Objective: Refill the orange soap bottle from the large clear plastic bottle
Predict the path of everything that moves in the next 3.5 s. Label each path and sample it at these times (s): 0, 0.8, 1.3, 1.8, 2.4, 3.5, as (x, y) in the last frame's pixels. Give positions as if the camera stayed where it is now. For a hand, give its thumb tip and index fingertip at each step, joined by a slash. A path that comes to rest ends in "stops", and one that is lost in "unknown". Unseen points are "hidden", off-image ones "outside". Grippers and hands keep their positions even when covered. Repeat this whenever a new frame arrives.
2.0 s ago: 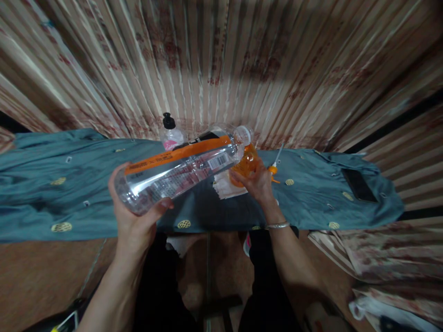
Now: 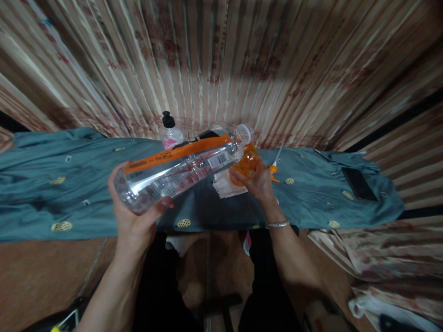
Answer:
left hand: (173, 201)/(132, 164) (173, 201)/(132, 165) (175, 202)/(132, 165) (183, 207)/(129, 161) (182, 202)/(137, 166) unknown

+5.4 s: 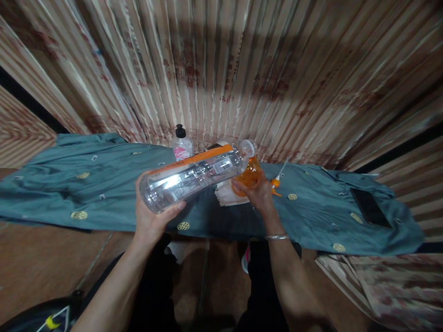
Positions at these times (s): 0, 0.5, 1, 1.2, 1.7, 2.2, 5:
left hand: (186, 201)/(160, 174) (185, 200)/(160, 172) (186, 201)/(155, 169) (186, 201)/(156, 168) (186, 200)/(152, 166) (185, 200)/(150, 164) unknown

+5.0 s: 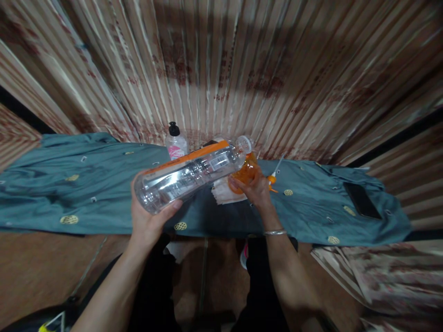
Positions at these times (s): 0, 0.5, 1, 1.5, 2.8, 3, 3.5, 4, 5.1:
large clear plastic bottle with orange stripe: hidden hidden (190, 173) (190, 173) (183, 175) (182, 175) stops

